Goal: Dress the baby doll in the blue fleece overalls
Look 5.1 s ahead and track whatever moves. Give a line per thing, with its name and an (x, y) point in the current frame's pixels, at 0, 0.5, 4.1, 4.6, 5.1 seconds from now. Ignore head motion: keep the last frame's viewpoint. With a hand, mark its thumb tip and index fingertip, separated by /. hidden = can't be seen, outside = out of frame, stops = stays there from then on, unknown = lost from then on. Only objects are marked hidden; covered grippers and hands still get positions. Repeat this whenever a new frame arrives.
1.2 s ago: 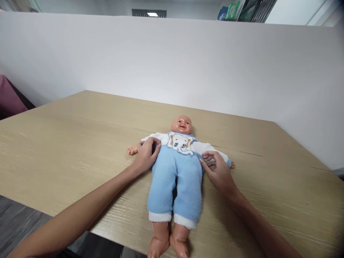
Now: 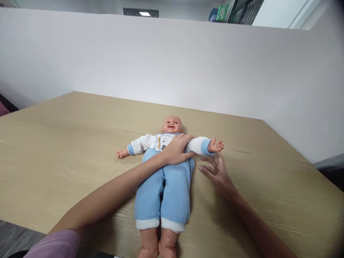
baby doll in blue fleece overalls: (167, 168) (165, 166) hidden (147, 152) (159, 159)
left hand: (197, 152)/(197, 144) (180, 131)/(180, 127) unknown
right hand: (200, 166)/(209, 150) (187, 162)/(183, 158) (165, 154)/(163, 151) (187, 170)/(187, 168) (193, 170)/(200, 179)

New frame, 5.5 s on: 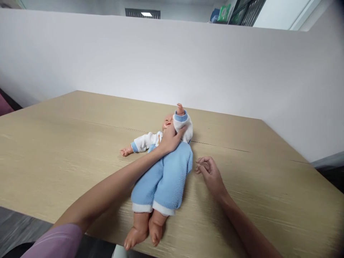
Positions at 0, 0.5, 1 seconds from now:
left hand: (185, 127)/(185, 124) (182, 137)/(180, 133) (158, 134)/(162, 144)
right hand: (197, 163)/(201, 164) (222, 152)/(205, 153) unknown

